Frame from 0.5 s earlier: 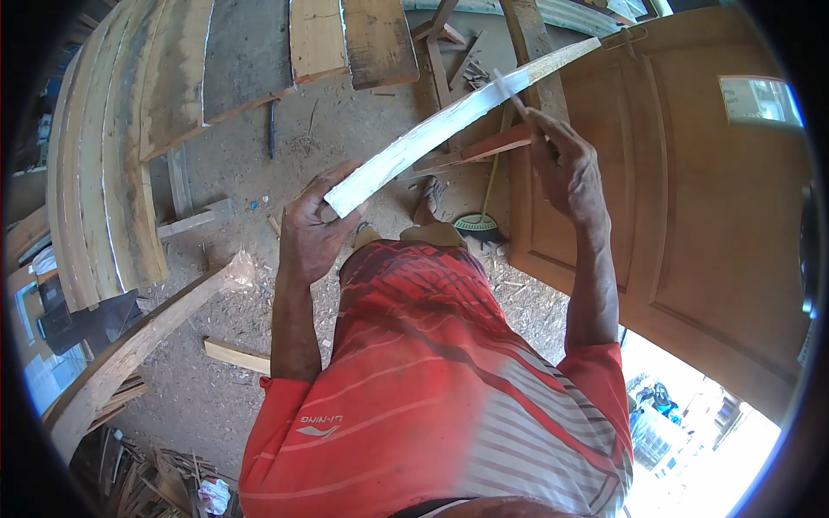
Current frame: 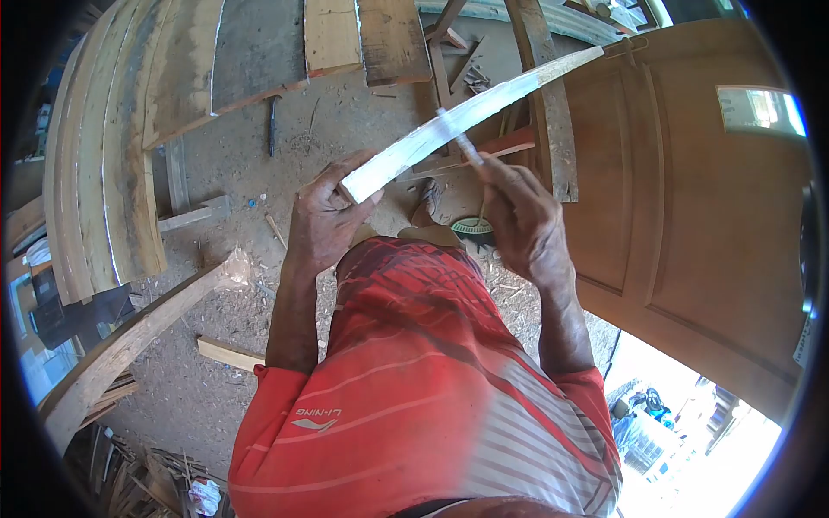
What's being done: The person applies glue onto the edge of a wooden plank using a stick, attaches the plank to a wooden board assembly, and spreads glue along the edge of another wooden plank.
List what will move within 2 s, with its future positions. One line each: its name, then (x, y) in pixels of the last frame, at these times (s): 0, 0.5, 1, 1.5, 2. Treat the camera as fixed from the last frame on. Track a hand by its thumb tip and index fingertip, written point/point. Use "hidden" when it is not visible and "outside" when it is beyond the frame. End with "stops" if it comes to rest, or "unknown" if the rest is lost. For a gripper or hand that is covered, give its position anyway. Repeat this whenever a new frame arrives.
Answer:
long wooden plank with white-coated edge: (469, 113) (463, 111) (489, 86) (491, 87) (480, 114)
thin wooden glue stick: (464, 141) (413, 187) (595, 79) (593, 66) hidden
left hand: (375, 195)/(370, 158) (370, 193)/(365, 155) (357, 175)/(347, 144) (357, 173)/(342, 136) (398, 199)/(376, 172)
right hand: (486, 199)/(478, 165) (446, 236)/(430, 199) (598, 106)/(597, 91) (608, 101)/(601, 84) (605, 30)/(593, 15)

